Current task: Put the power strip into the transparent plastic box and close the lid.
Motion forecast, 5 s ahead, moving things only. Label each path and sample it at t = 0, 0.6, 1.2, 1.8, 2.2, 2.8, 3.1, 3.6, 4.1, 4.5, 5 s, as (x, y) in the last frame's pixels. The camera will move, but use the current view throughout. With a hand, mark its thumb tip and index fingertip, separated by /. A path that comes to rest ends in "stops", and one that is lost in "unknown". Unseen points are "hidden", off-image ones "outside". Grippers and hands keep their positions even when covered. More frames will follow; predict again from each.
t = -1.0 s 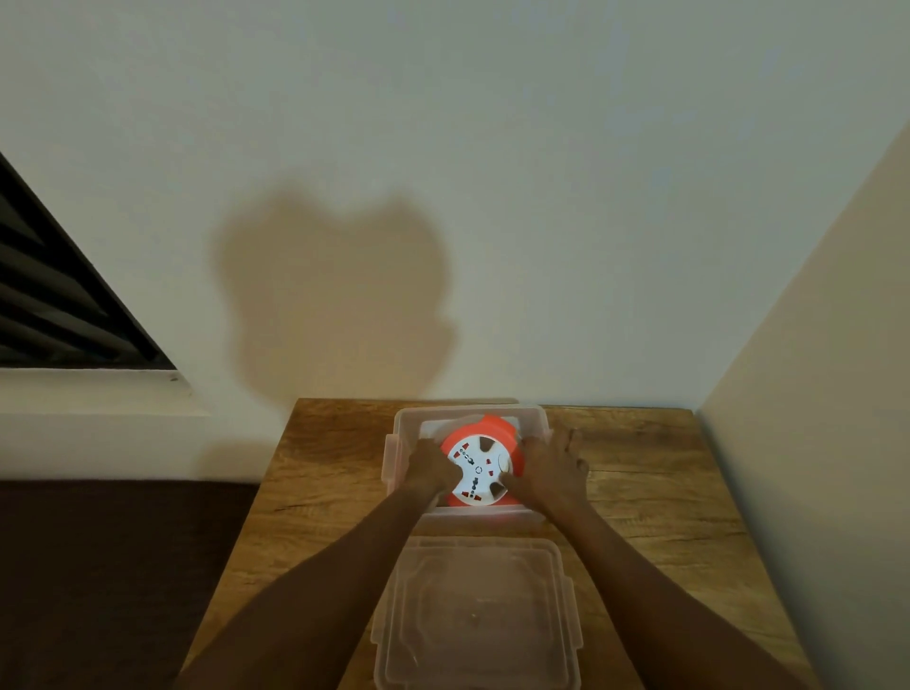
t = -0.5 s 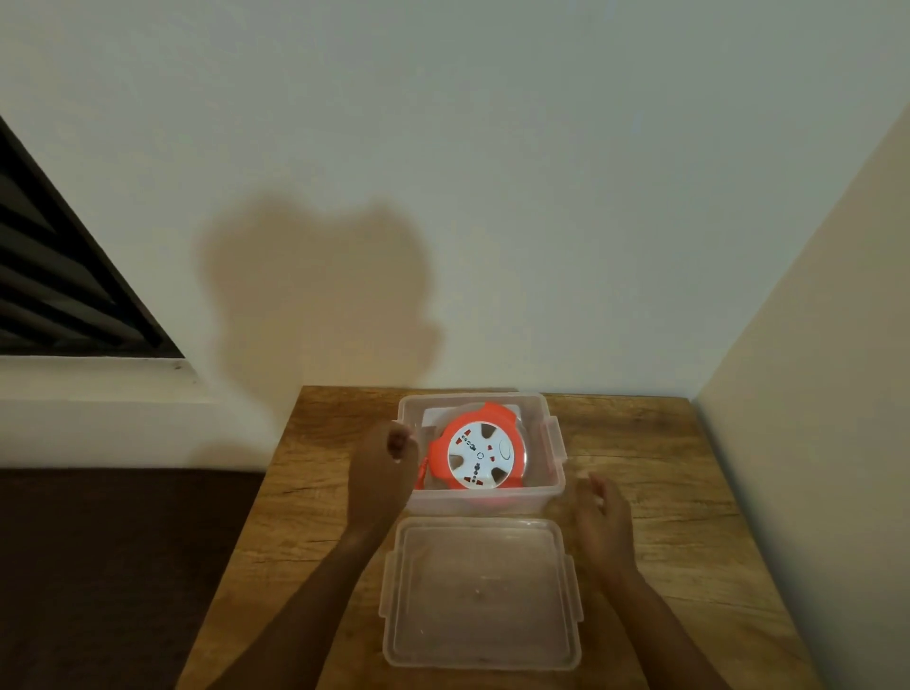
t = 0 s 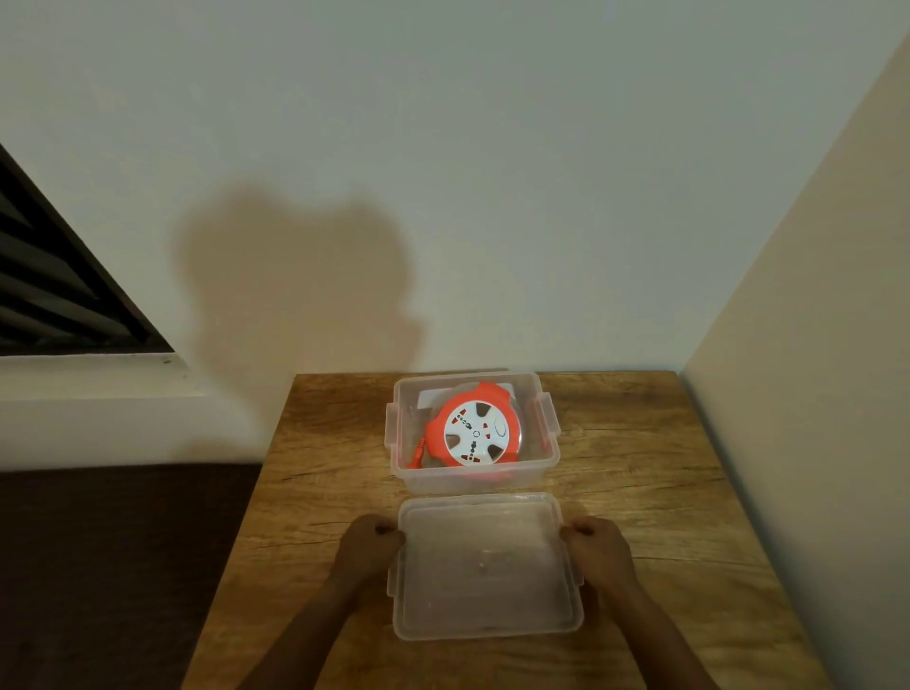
transparent plastic lid: (485, 563) (513, 501) (468, 355) (470, 391) (468, 402) (470, 419) stops
left hand: (402, 533)/(406, 533) (412, 471)/(411, 462) (345, 341)/(370, 345) (391, 389)/(385, 376) (395, 402)/(376, 377) (392, 432)/(386, 401) (392, 444)/(404, 420) (402, 443)/(396, 407) (405, 436)/(389, 400) stops
right hand: (569, 536)/(560, 547) (602, 460)/(595, 450) (589, 335)/(574, 341) (555, 389)/(557, 375) (550, 409)/(547, 389) (553, 424)/(547, 408) (553, 424)/(547, 409) (511, 403)/(520, 372) (477, 382)/(497, 351) (502, 408)/(534, 374) (542, 421)/(531, 439)

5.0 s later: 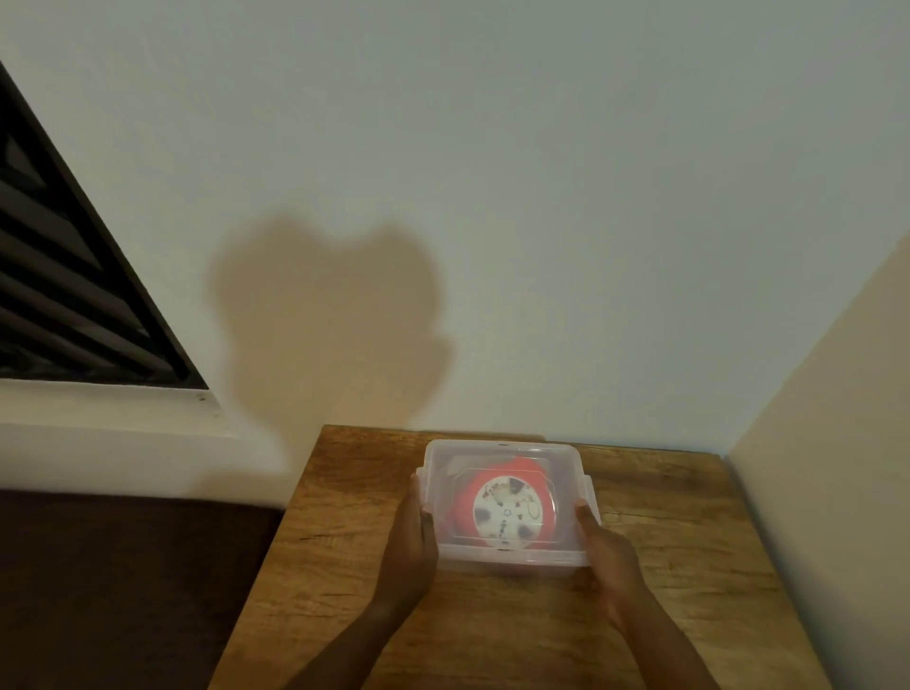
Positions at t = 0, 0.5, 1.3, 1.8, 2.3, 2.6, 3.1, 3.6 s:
red and white round power strip reel: (506, 506) (506, 506) (506, 506) (509, 510) (516, 526) (602, 542) (713, 493) (704, 478)
transparent plastic box: (506, 512) (506, 513) (506, 514) (506, 513) (512, 528) (594, 544) (700, 502) (693, 486)
transparent plastic lid: (506, 501) (507, 500) (507, 501) (506, 500) (512, 515) (598, 532) (704, 487) (697, 472)
left hand: (431, 507)/(418, 470) (434, 508)/(421, 467) (435, 511)/(435, 512) (431, 505)/(429, 496) (421, 506)/(438, 526) (499, 510)/(510, 537) (618, 484)/(639, 492) (620, 472)/(637, 471)
right hand: (581, 505)/(567, 523) (584, 505)/(591, 502) (590, 502)/(592, 495) (587, 502)/(593, 493) (599, 526)/(595, 499) (694, 554)/(688, 535) (782, 499)/(802, 473) (764, 480)/(790, 459)

